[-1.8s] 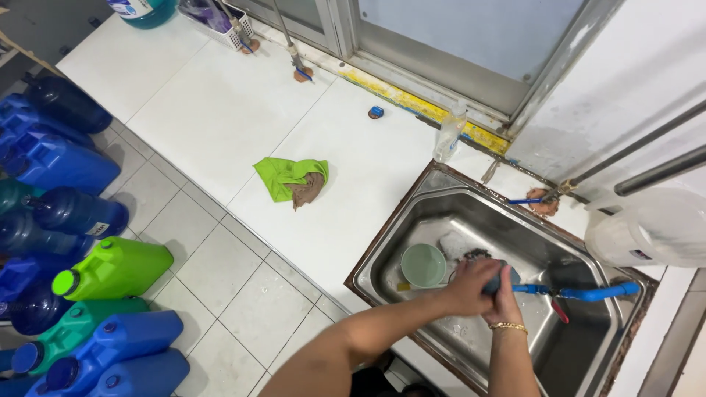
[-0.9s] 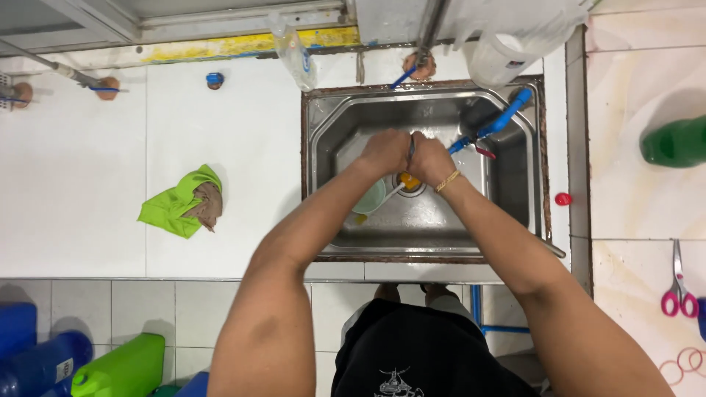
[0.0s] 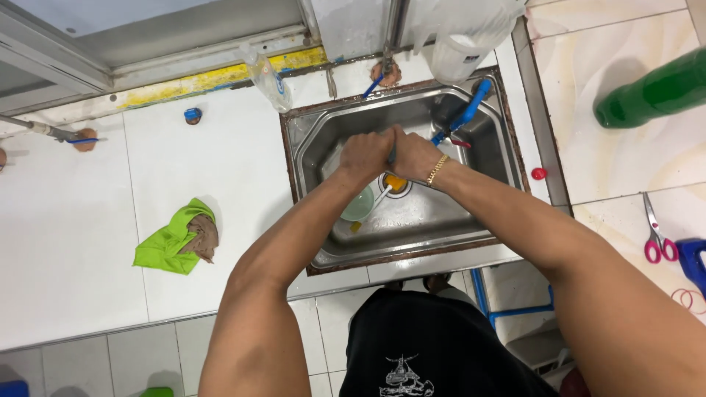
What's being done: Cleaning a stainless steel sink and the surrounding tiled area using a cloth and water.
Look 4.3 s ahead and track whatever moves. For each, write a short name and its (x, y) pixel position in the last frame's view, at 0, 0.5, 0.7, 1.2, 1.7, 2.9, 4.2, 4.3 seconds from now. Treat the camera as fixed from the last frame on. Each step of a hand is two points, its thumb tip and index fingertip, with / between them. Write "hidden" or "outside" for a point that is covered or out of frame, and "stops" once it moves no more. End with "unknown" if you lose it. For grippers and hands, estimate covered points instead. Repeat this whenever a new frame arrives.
teal and maroon cloth: (392, 149) (388, 131) (425, 134) (556, 199) outside outside outside outside
left hand: (393, 163)/(386, 143) (386, 146)/(383, 116) (414, 143)/(406, 122) (560, 184)/(555, 181) outside (692, 156)/(682, 153) (654, 174)/(655, 169) (653, 167)/(651, 163)
right hand: (383, 167)/(394, 141) (383, 149)/(392, 118) (418, 141)/(431, 124) (589, 185)/(547, 176) outside outside outside outside

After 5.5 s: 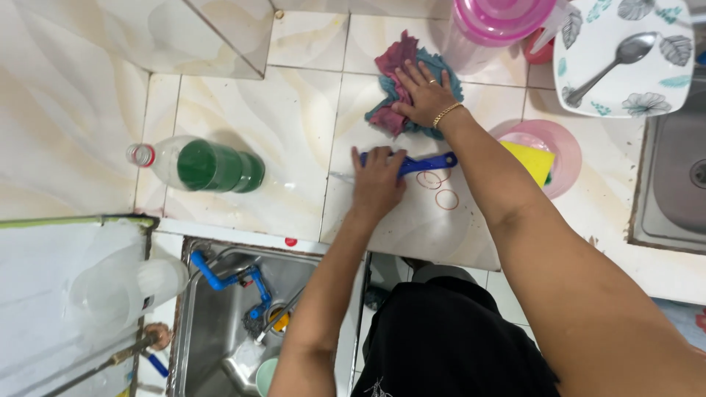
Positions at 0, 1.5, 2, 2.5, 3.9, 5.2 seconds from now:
teal and maroon cloth: (410, 88) outside outside outside outside (556, 146)
pink-handled scissors: (355, 176) (370, 183) stops
blue plastic wrench: (410, 164) (316, 198) stops
bunch of rubber bands: (438, 187) (448, 170) outside hidden hidden hidden
pink bowl with yellow sponge: (536, 160) (536, 160) (536, 160) (536, 160) (536, 160) (508, 170)
left hand: (397, 181)/(400, 154) (449, 172)/(431, 175) outside outside outside (466, 188)/(455, 178)
right hand: (392, 107)/(395, 71) outside outside outside outside (525, 163)/(533, 131)

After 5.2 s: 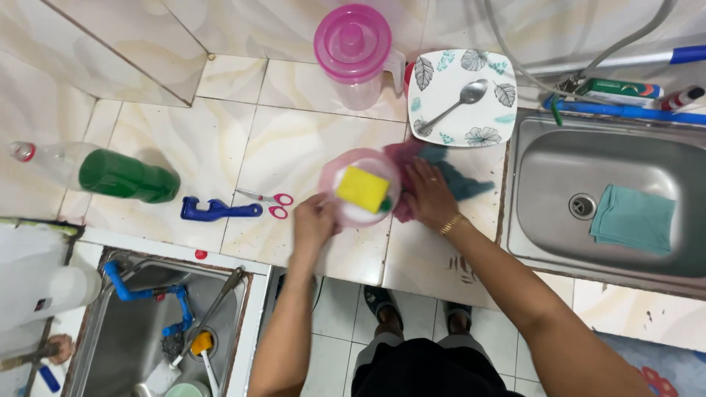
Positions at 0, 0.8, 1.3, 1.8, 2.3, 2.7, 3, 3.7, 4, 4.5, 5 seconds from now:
teal and maroon cloth: (430, 176) (395, 129) (381, 106) (375, 101) (403, 165) (473, 185) (477, 264) (597, 316) outside (677, 316) (666, 316)
pink bowl with yellow sponge: (360, 189) (240, 272) (246, 270) (253, 276) (308, 185) (381, 171) (394, 171) (368, 226) (358, 232) (341, 237) (323, 265)
left hand: (332, 205)/(331, 197) (205, 299)/(207, 286) (213, 294)/(217, 280) (222, 300)/(227, 284) (273, 194)/(280, 204) (346, 176)/(343, 180) (358, 181)/(354, 185) (329, 251)/(335, 262) (321, 256)/(327, 264) (307, 260)/(317, 271) (291, 304)/(292, 289)
right hand: (407, 191)/(411, 163) (374, 128)/(389, 104) (364, 103)/(378, 79) (355, 107)/(371, 85) (376, 170)/(384, 149) (450, 199)/(458, 170) (469, 277)/(465, 248) (572, 349)/(571, 306) outside (645, 308)/(649, 284) (637, 330)/(649, 303)

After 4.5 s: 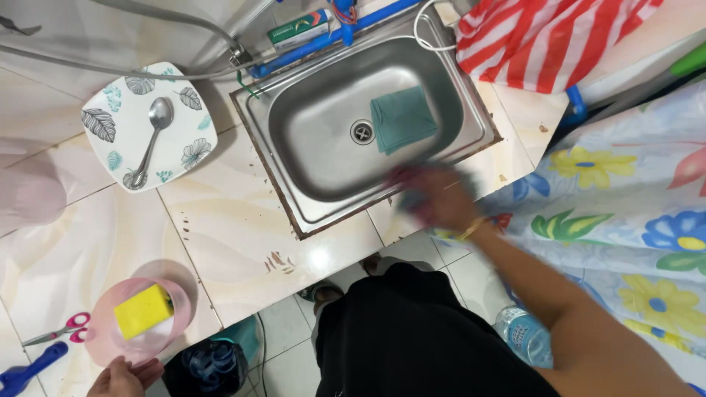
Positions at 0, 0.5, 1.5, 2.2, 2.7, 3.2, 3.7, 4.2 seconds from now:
teal and maroon cloth: (430, 193) (444, 186) (86, 248) (160, 226) (121, 162) (101, 159) outside (26, 240)
pink bowl with yellow sponge: (138, 319) (121, 365) outside (100, 350) (109, 327) stops
pitcher with pink lid: (24, 196) (24, 196) (24, 196) (24, 196) outside outside outside outside
left hand: (125, 359)/(148, 357) outside outside (71, 388)/(84, 368) outside outside outside outside
right hand: (410, 201)/(401, 181) (436, 208)/(430, 183) (70, 271)/(42, 254) (174, 236)/(151, 221) (104, 180)/(102, 147) (77, 174)/(70, 143) outside (38, 255)/(3, 256)

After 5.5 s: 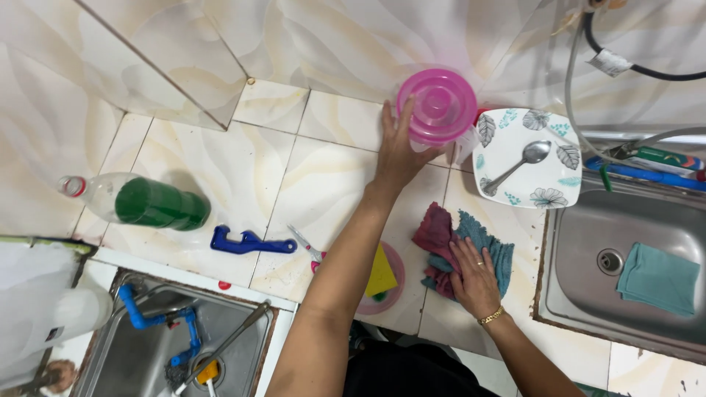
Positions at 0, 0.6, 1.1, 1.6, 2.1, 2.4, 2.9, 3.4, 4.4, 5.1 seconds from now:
teal and maroon cloth: (461, 251) (374, 192) (242, 175) (380, 227) (379, 285) (321, 272) (252, 217) (238, 259) (282, 181) (222, 183)
pink-handled scissors: (309, 249) (309, 249) (309, 249) (309, 249) (309, 249) (309, 249) (184, 279) (184, 282) hidden (215, 323)
blue plastic wrench: (250, 243) (250, 243) (250, 243) (250, 243) (250, 243) (219, 259) (157, 294) (173, 296) (187, 396) (187, 396)
pink bowl with yellow sponge: (377, 277) (355, 270) (224, 326) (275, 267) (374, 210) stops
bottle of green liquid: (143, 202) (143, 202) (143, 202) (143, 202) (143, 202) (143, 202) (143, 202) (143, 202) (102, 242) (98, 361)
left hand: (446, 154)/(412, 98) (322, 263)/(325, 257) (185, 343)/(194, 338) (227, 273)/(234, 276) (327, 208)/(326, 204) (251, 252)/(239, 247) (178, 285)/(154, 286) (174, 293)/(161, 298) (52, 239)/(42, 235) unknown
right hand: (453, 273)/(449, 244) (356, 202)/(344, 179) (231, 199)/(213, 182) (387, 253)/(372, 229) (365, 310)/(345, 288) (310, 272)/(306, 247) (262, 208)/(254, 192) (245, 274)/(221, 267) (266, 182)/(271, 167) (216, 189)/(219, 166)

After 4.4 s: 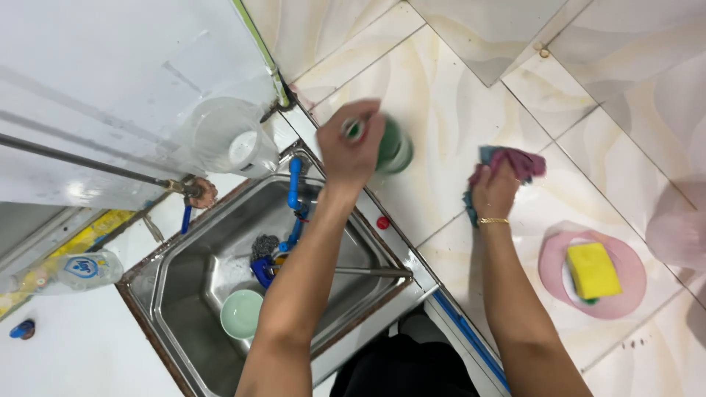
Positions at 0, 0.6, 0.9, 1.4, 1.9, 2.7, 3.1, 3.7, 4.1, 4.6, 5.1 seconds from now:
teal and maroon cloth: (502, 176) (463, 144) (400, 49) (301, 105) (433, 236) (443, 236) (390, 225) (287, 128) (323, 166) (347, 197) (399, 268)
bottle of green liquid: (377, 140) (297, 244) (266, 283) (214, 351) (326, 129) (483, 92) (478, 112) stops
red bottle cap: (383, 223) (383, 223) (383, 223) (383, 223) (383, 223) (383, 223) (383, 223) (371, 226) (364, 228) (336, 241) hidden
long metal rod: (353, 271) (353, 271) (353, 271) (353, 271) (353, 271) (353, 271) (353, 271) (353, 271) (353, 271) (322, 266) (243, 276)
right hand: (485, 167)/(501, 155) (456, 146)/(471, 125) (392, 49)/(400, 24) (307, 110)/(289, 103) (434, 241)/(425, 215) (452, 236)/(449, 213) (397, 206)/(393, 193) (279, 147)/(272, 126) (333, 187)/(321, 173) (357, 223)/(348, 207) (396, 295)/(393, 273)

